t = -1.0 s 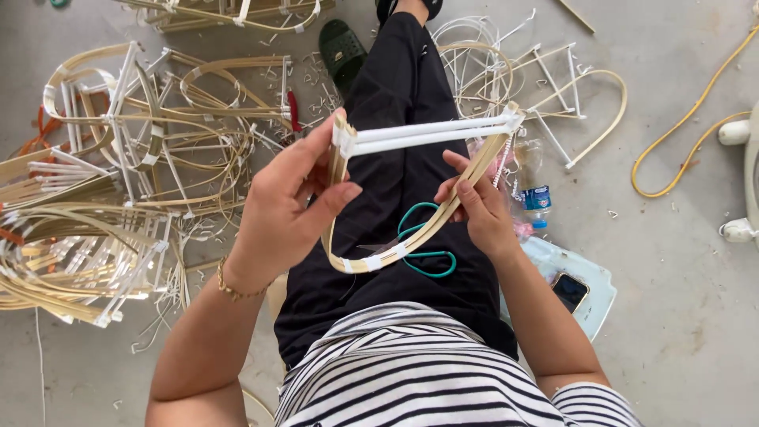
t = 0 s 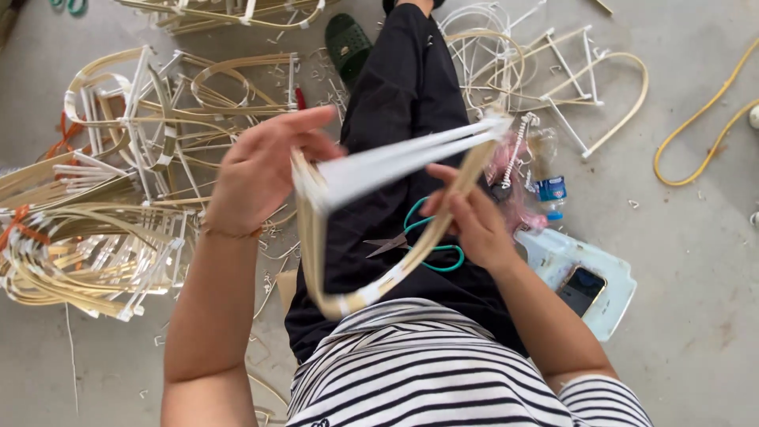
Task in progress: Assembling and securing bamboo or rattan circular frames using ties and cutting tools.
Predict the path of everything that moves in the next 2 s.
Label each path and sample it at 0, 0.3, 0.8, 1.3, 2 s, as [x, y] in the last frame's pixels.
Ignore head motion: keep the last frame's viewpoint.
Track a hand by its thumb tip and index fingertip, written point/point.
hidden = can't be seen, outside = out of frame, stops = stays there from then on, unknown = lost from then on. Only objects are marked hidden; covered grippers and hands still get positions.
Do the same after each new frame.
U-shaped bamboo frame with white crossbars: [391, 213] [367, 242] [363, 238] [362, 243] [393, 230]
left hand: [305, 140]/[338, 114] [425, 163]/[440, 148] [406, 210]/[422, 190] [437, 254]/[433, 242] [430, 239]/[436, 215]
right hand: [453, 198]/[435, 183] [401, 222]/[397, 207] [439, 192]/[436, 225] [449, 251]/[462, 279] [480, 213]/[465, 221]

